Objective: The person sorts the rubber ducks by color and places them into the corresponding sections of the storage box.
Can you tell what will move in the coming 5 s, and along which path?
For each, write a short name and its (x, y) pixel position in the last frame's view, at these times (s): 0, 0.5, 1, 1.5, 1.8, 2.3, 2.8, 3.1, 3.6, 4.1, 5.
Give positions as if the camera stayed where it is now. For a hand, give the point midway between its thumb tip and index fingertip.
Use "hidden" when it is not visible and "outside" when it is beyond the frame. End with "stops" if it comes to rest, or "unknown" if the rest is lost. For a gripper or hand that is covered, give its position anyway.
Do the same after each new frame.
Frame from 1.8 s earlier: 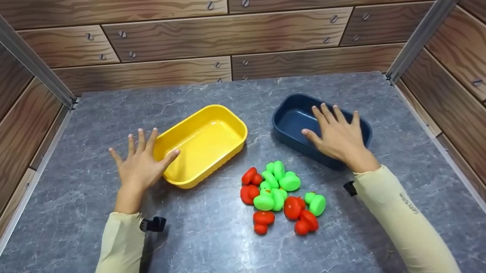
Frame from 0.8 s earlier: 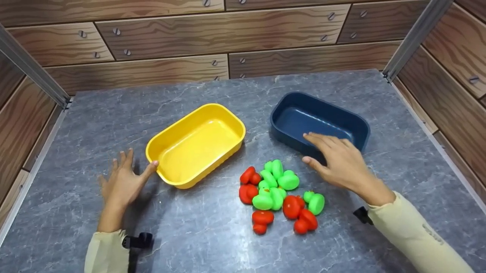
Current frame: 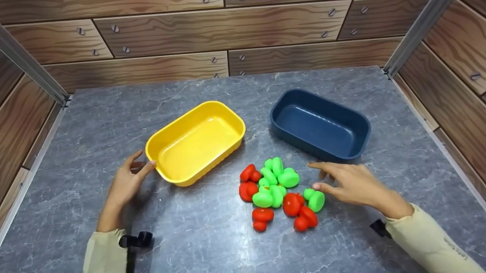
green rubber duck: (314, 199) (314, 199) (315, 199) (314, 199) (318, 197) (316, 186) (295, 167) (280, 158) (260, 146) (239, 135) (226, 125)
right hand: (315, 180) (315, 195) (312, 200) (314, 203) (317, 200) (317, 187) (297, 170) (282, 161) (263, 148) (243, 137) (232, 127)

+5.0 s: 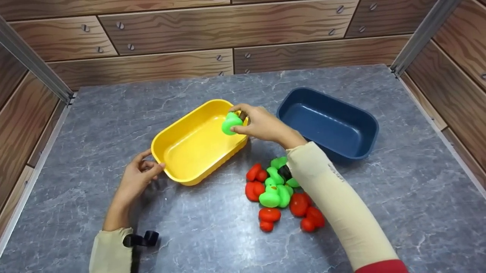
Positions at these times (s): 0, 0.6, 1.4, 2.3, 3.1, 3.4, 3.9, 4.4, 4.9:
green rubber duck: (232, 124) (223, 129) (186, 172) stops
right hand: (238, 126) (232, 126) (248, 135) (276, 150) (297, 173) (302, 177) (305, 182) stops

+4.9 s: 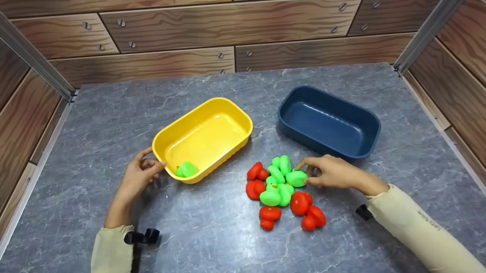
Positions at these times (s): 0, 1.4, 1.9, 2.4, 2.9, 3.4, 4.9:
green rubber duck: (297, 178) (302, 169) (295, 160) (278, 150) (259, 138) (230, 130) (207, 129)
right hand: (305, 180) (311, 172) (305, 163) (288, 154) (270, 143) (244, 134) (219, 133)

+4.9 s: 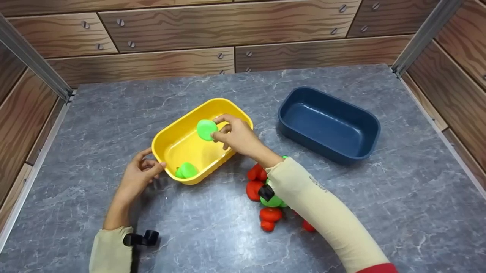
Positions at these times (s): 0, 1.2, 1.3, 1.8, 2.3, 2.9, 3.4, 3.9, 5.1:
green rubber duck: (207, 130) (210, 154) stops
right hand: (220, 134) (231, 147) (233, 149) (255, 152) (277, 151) (287, 157) (288, 164) stops

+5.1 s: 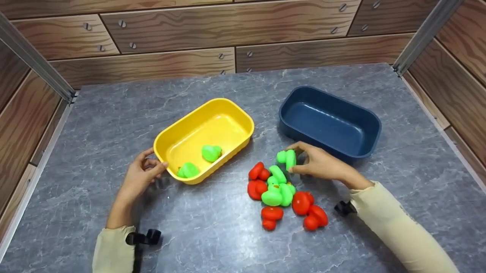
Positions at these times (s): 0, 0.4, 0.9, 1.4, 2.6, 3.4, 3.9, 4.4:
green rubber duck: (287, 159) (286, 151) (280, 143) (268, 134) (232, 111) (225, 115) (225, 116) (198, 133)
right hand: (292, 164) (291, 156) (284, 147) (270, 137) (238, 117) (236, 121) stops

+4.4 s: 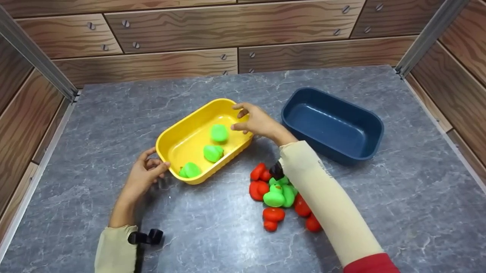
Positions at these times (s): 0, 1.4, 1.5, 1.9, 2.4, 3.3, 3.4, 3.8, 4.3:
right hand: (240, 122) (280, 136) (280, 141) (283, 156) (284, 168) (284, 177) stops

